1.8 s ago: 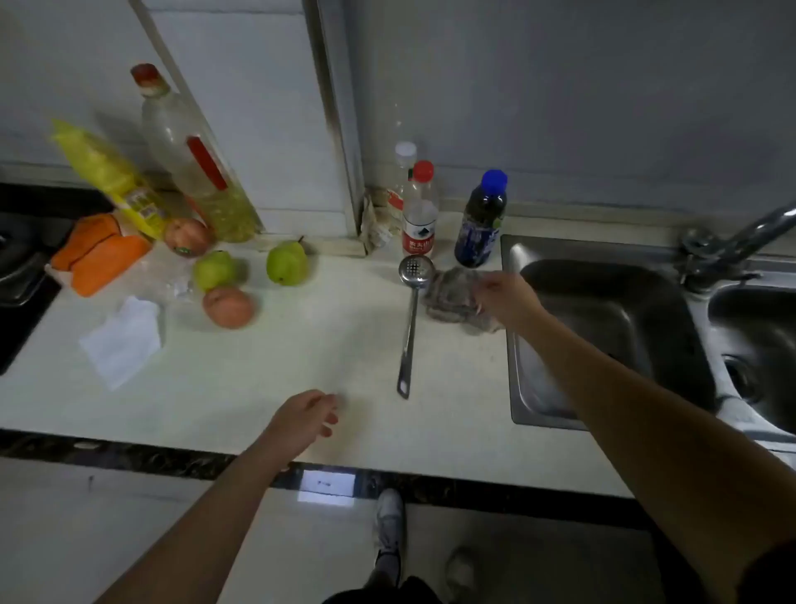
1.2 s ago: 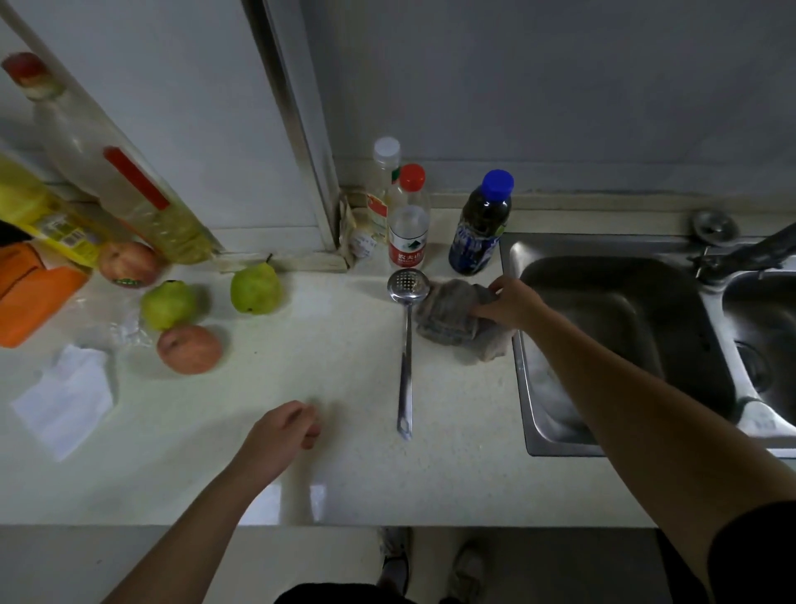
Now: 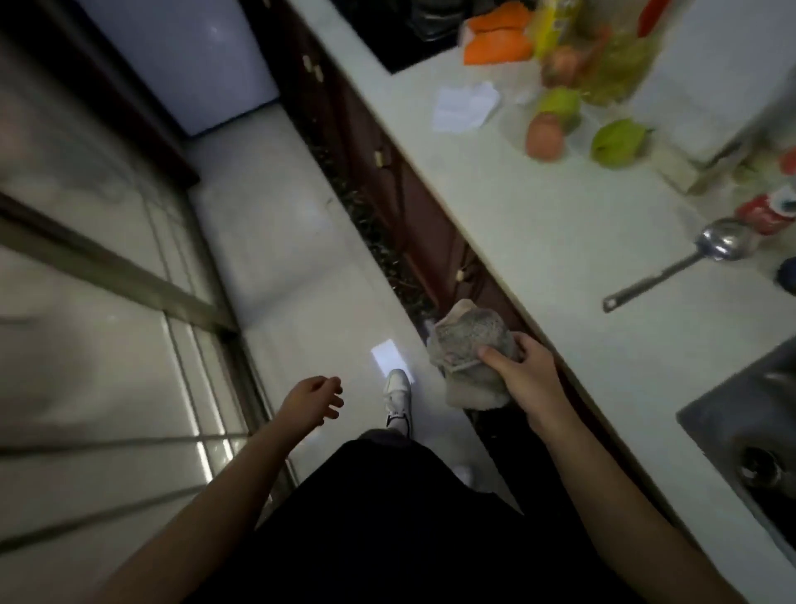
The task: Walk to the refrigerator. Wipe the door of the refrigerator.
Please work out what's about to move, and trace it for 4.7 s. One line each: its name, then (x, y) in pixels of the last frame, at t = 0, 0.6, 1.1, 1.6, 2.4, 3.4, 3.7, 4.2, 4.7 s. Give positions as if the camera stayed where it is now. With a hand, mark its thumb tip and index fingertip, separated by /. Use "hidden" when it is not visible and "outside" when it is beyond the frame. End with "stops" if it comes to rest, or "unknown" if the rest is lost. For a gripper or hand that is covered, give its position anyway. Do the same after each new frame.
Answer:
gray-brown cleaning cloth: (470, 352) (304, 290) (266, 172) (190, 77) outside outside outside outside outside
left hand: (336, 382)/(343, 400) (215, 404)/(224, 414) (178, 307)/(187, 312) (138, 233)/(150, 238) (107, 92)/(111, 91) outside outside outside outside
right hand: (479, 348)/(487, 344) (305, 280)/(316, 271) (267, 160)/(274, 159) (188, 65)/(197, 67) outside outside outside outside outside

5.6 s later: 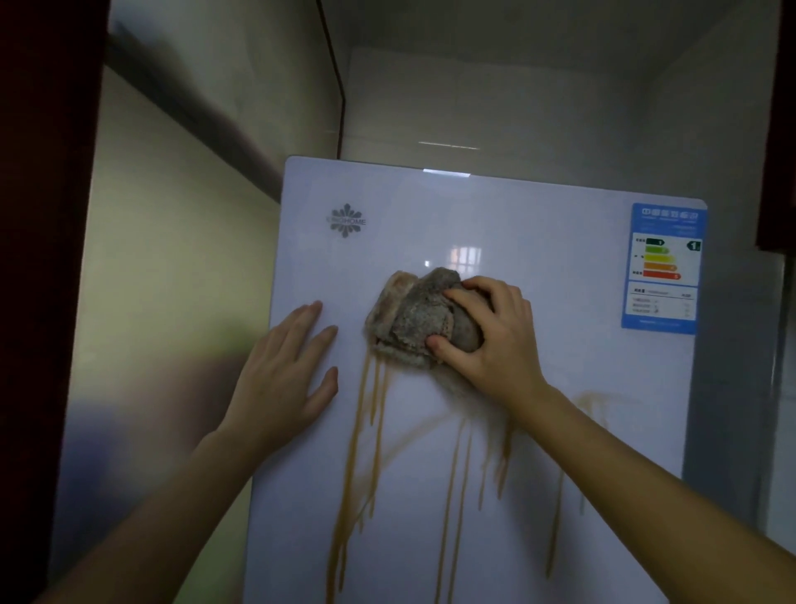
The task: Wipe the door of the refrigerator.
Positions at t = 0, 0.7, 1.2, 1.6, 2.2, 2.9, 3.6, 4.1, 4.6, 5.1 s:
gray-brown cleaning cloth: (422, 321) (393, 318) (386, 331) (381, 295) (398, 316) (377, 327) (355, 316) (404, 291) (367, 327) (365, 396)
left hand: (331, 367)/(324, 331) (325, 371)/(316, 329) (325, 372)/(316, 329) (325, 373)/(316, 326) (325, 373)/(317, 326) (325, 373)/(317, 327) (326, 374)/(316, 333) (327, 375)/(318, 327) (306, 452)/(293, 409) (306, 459)/(293, 413)
right hand: (431, 335)/(449, 293) (410, 322)/(415, 281) (399, 349)/(407, 314) (390, 307)/(408, 274) (410, 331)/(428, 293) (390, 345)/(403, 306) (367, 340)/(380, 296) (412, 310)/(433, 272) (381, 343)/(389, 301) (378, 405)/(382, 363)

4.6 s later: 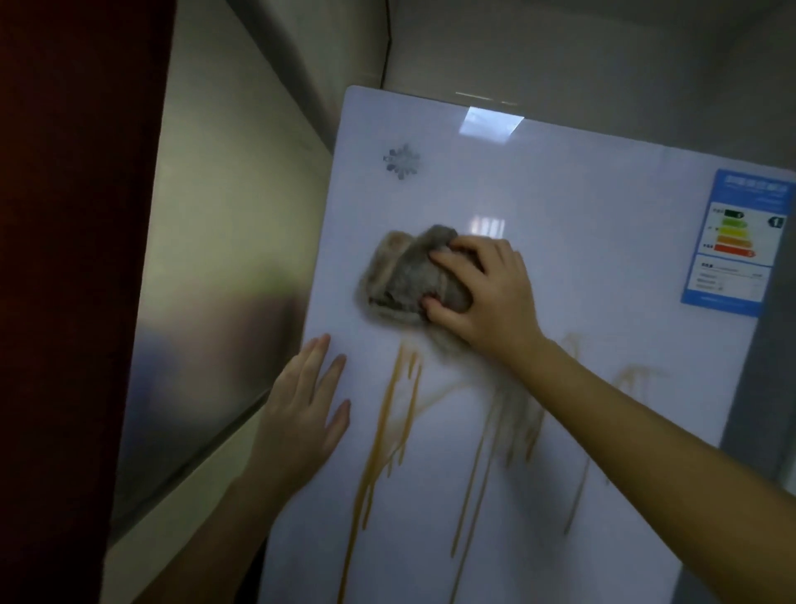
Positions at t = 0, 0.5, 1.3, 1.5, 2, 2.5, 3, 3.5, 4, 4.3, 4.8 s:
gray-brown cleaning cloth: (415, 276) (406, 346) (441, 306) (379, 312) (446, 308) (443, 395) (389, 379) (407, 313) (509, 338) (487, 359) (517, 336)
left hand: (343, 394)/(333, 352) (343, 401)/(333, 355) (345, 403)/(336, 356) (344, 404)/(333, 356) (345, 404)/(334, 357) (344, 404)/(333, 356) (345, 405)/(334, 357) (346, 406)/(334, 357) (382, 356)/(377, 322) (445, 327)/(441, 291) (449, 341)/(442, 296)
right hand: (428, 294)/(441, 252) (419, 356)/(427, 315) (453, 319)/(469, 281) (397, 333)/(410, 293) (459, 325)/(479, 289) (457, 408)/(468, 369) (405, 395)/(414, 356) (424, 334)/(441, 295) (520, 355)/(543, 320) (494, 379)/(509, 336) (529, 359)/(550, 319)

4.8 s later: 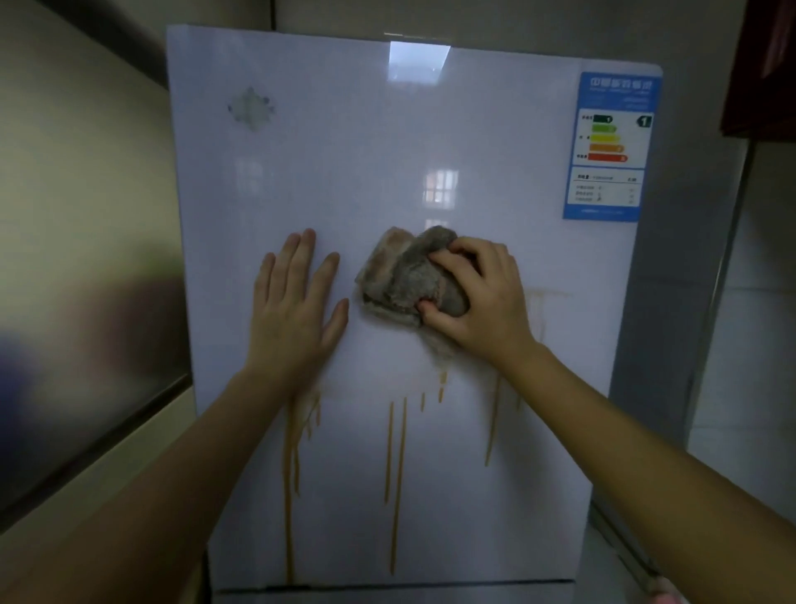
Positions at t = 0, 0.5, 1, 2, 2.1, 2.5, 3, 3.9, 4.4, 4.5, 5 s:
gray-brown cleaning cloth: (409, 279) (485, 245) (476, 235) (459, 301) (494, 291) (432, 305) (444, 305) (504, 239) (499, 260) (499, 260) (514, 267)
right hand: (423, 299)/(438, 256) (494, 263)/(516, 222) (491, 250)/(497, 211) (444, 323)/(467, 288) (473, 307)/(502, 277) (423, 328)/(443, 296) (447, 328)/(450, 293) (496, 264)/(520, 214) (498, 277)/(508, 236) (513, 259)/(507, 234) (518, 270)/(535, 244)

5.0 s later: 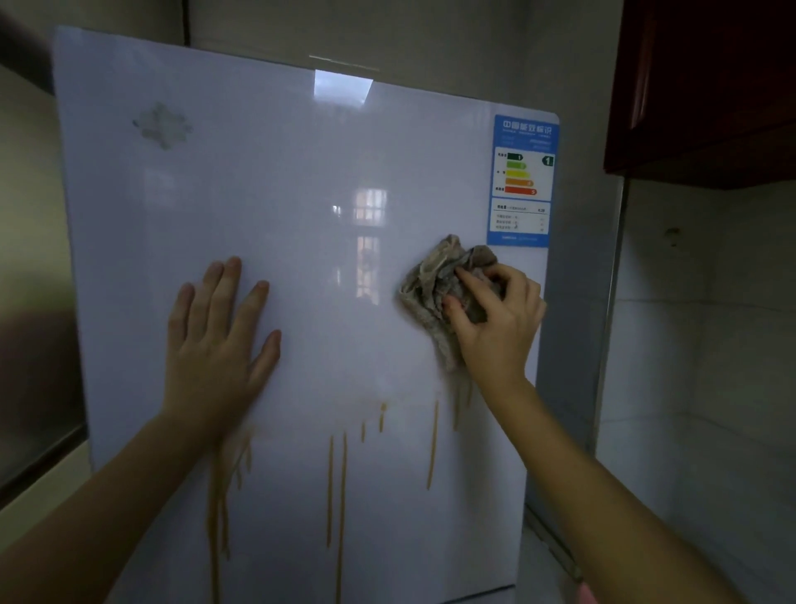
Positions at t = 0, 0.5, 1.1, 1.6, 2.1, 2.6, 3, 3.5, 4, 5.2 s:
gray-brown cleaning cloth: (446, 290) (415, 323) (414, 325) (426, 345) (446, 364) (438, 396) (447, 361) (483, 310) (479, 286) (369, 437)
right hand: (450, 293)/(464, 268) (440, 305)/(429, 299) (418, 312)/(445, 302) (432, 328)/(450, 311) (453, 345)/(464, 319) (445, 374)/(454, 350) (449, 337)/(457, 310) (492, 291)/(504, 268) (488, 266)/(500, 247) (371, 411)/(377, 385)

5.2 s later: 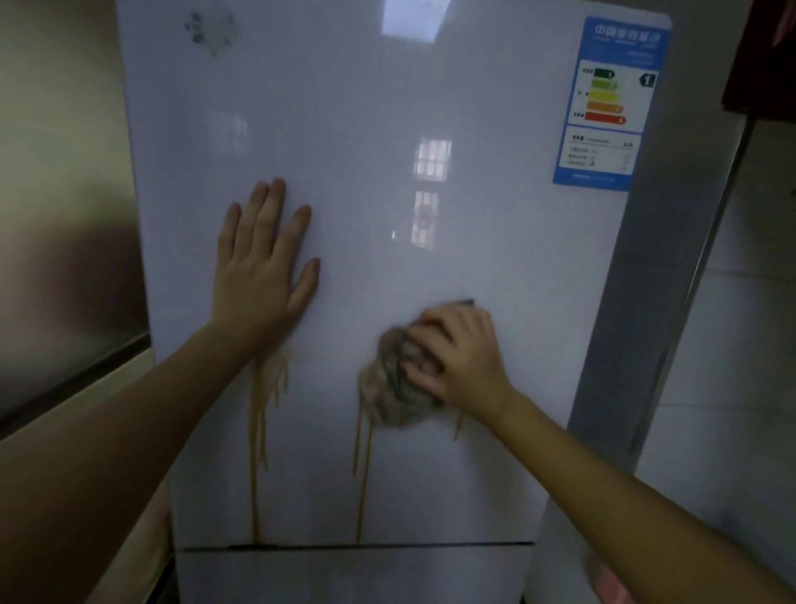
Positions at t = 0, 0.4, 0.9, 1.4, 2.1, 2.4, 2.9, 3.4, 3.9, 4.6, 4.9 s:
gray-brown cleaning cloth: (400, 376) (360, 386) (481, 307) (538, 233) (522, 297) (500, 349) (441, 407) (306, 334) (282, 358) (292, 358) (307, 450)
left hand: (313, 255)/(295, 200) (308, 250)/(294, 200) (363, 246)/(342, 201) (416, 269)/(405, 227) (418, 272)/(405, 223) (420, 273)/(406, 225) (307, 355)/(286, 315) (236, 403)/(213, 362) (239, 409)/(217, 364) stops
right hand: (405, 351)/(413, 327) (365, 359)/(370, 333) (494, 288)/(508, 263) (555, 205)/(571, 183) (535, 275)/(548, 256) (512, 328)/(524, 307) (446, 381)/(456, 363) (314, 307)/(322, 295) (292, 374)/(300, 321) (303, 362)/(311, 320) (318, 448)/(315, 415)

